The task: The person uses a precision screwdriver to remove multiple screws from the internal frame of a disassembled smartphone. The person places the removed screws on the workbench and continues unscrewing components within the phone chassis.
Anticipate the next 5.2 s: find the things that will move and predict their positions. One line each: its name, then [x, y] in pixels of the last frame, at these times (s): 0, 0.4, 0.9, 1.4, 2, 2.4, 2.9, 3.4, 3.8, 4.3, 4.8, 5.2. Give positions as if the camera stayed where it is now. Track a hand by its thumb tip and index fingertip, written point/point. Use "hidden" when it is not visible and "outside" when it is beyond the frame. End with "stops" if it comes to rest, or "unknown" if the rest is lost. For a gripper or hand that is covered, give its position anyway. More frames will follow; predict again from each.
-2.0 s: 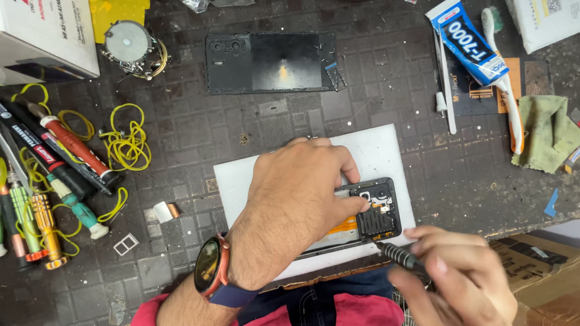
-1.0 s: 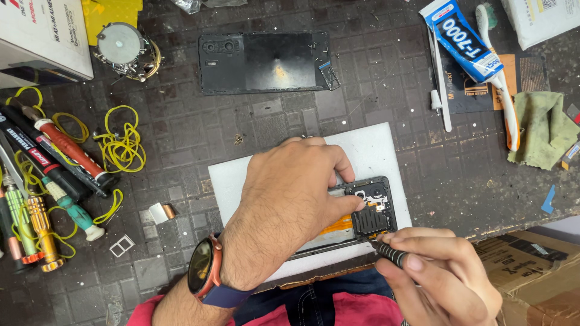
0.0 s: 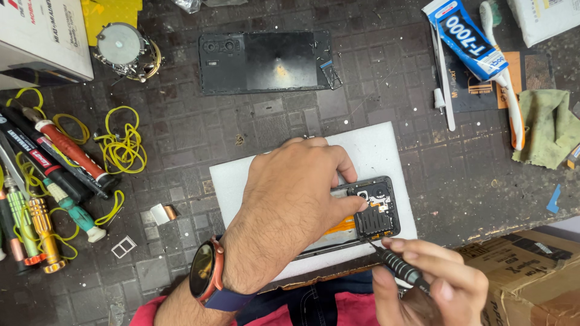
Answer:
grey metal precision screwdriver: [403, 269] [419, 262] [422, 256] [428, 231] [483, 186] outside outside [383, 2] [372, 2] [381, 17] [376, 26] [378, 27]
tiny phone screw: hidden hidden hidden hidden hidden hidden hidden hidden hidden [318, 87] [321, 100] [322, 104]
left hand: [362, 211]/[347, 182] [360, 211]/[345, 183] [362, 210]/[346, 185] [369, 195]/[366, 183] [371, 190]/[376, 182] [378, 198]/[380, 190] [374, 200]/[378, 190] [373, 200]/[376, 189] [372, 201]/[378, 188] [331, 104]/[290, 65] [327, 106]/[316, 97] [328, 107]/[315, 103]
right hand: [376, 261]/[440, 268] [384, 258]/[458, 245] [386, 250]/[461, 236] [394, 234]/[464, 203] [444, 183]/[523, 138] outside [373, 12]/outside [352, 27]/outside [344, 27]/outside [362, 36]/outside [357, 46]/outside [361, 47]/outside

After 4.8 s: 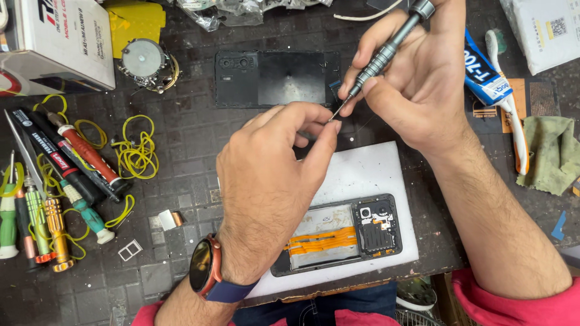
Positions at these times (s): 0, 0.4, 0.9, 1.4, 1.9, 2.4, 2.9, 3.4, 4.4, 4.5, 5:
grey metal precision screwdriver: [384, 54] [386, 55] [388, 57] [389, 58] [460, 48] [468, 197] [468, 186] [456, 171] [463, 177] [463, 178] [436, 217]
left hand: [336, 126]/[325, 118] [337, 127]/[324, 123] [337, 128]/[326, 127] [338, 130]/[326, 128] [348, 145]/[341, 144] [375, 190]/[374, 184] [374, 190]/[373, 185] stops
right hand: [366, 72]/outside [369, 73]/outside [370, 75]/outside [369, 75]/outside [435, 68]/outside [429, 195]/[539, 179] [427, 187]/[523, 161] [425, 174]/[496, 139] [422, 179]/[509, 151] [422, 179]/[510, 154] [406, 213]/[472, 211]

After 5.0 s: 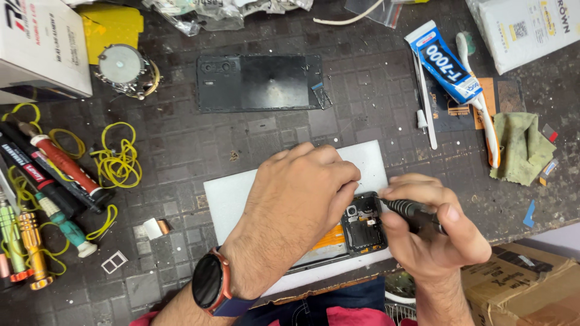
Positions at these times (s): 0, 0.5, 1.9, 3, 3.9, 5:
grey metal precision screwdriver: [415, 213] [419, 206] [421, 215] [423, 208] [423, 211] [448, 207]
left hand: [351, 191]/[350, 186] [353, 192]/[348, 188] [354, 191]/[347, 190] [359, 193]/[352, 190] [375, 193]/[372, 186] [387, 206]/[376, 197]
right hand: [387, 210]/[447, 206] [418, 218]/[464, 190] [402, 211]/[462, 195] [404, 212]/[465, 206] [400, 209]/[467, 208] [417, 212]/[503, 202]

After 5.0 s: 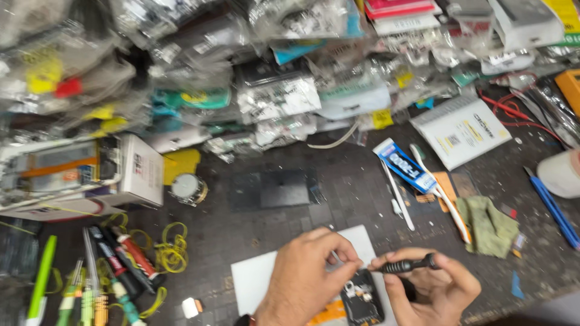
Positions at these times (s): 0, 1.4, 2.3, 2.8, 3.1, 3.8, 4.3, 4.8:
grey metal precision screwdriver: [406, 265] [412, 273] [394, 270] [388, 276] [388, 276] [390, 284] stops
left hand: [357, 265]/[349, 259] [361, 271]/[352, 263] [344, 252]/[345, 246] [343, 251]/[343, 246] [342, 251]/[342, 247] [336, 243]/[334, 239] [318, 230]/[310, 221] [322, 234]/[314, 225]
right hand: [388, 273]/[438, 257] [387, 270]/[446, 263] [375, 277]/[414, 258] [413, 312]/[398, 271] [433, 321]/[408, 270] [400, 293]/[409, 271] [380, 285]/[407, 267] [368, 285]/[402, 267]

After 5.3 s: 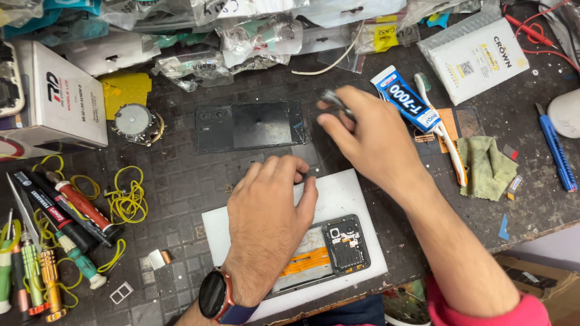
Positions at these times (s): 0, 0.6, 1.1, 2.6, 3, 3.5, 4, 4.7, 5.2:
grey metal precision screwdriver: [339, 104] [312, 111] [325, 113] [394, 207] [397, 220] [405, 229] [471, 277] [453, 264] [449, 286]
left hand: [310, 182]/[301, 173] [312, 182]/[301, 172] [314, 183]/[304, 172] [349, 195]/[348, 197] [363, 211]/[363, 207] [365, 219]/[365, 220] [337, 200]/[343, 223] [349, 215]/[351, 243] [352, 214]/[353, 241]
right hand: [328, 121]/[333, 108] [307, 120]/[314, 111] [322, 118]/[332, 108] [373, 198]/[382, 189] [367, 208]/[379, 202] [373, 219]/[386, 208] [428, 252]/[473, 246] [532, 247]/[418, 251] [402, 258]/[425, 240]

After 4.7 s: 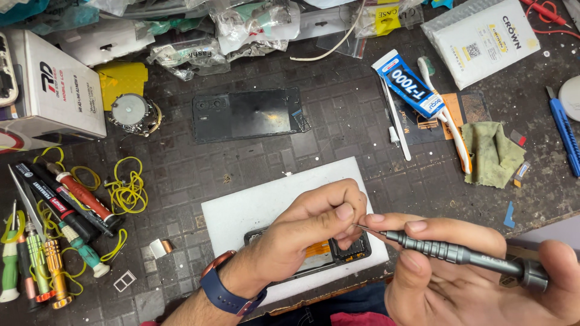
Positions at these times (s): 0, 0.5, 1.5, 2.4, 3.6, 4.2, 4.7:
grey metal precision screwdriver: [455, 254] [450, 276] [402, 232] [365, 226] [341, 232] [346, 234] [351, 236]
left hand: [347, 203]/[349, 232] [351, 202]/[352, 230] [255, 144]/[304, 182] [251, 139]/[300, 176] [249, 137]/[297, 177] stops
right hand: [539, 236]/[418, 240] [402, 248]/[426, 229] [374, 239]/[443, 229] [346, 239]/[396, 217] [373, 264]/[357, 229] [339, 246]/[361, 228] [344, 242]/[367, 226]

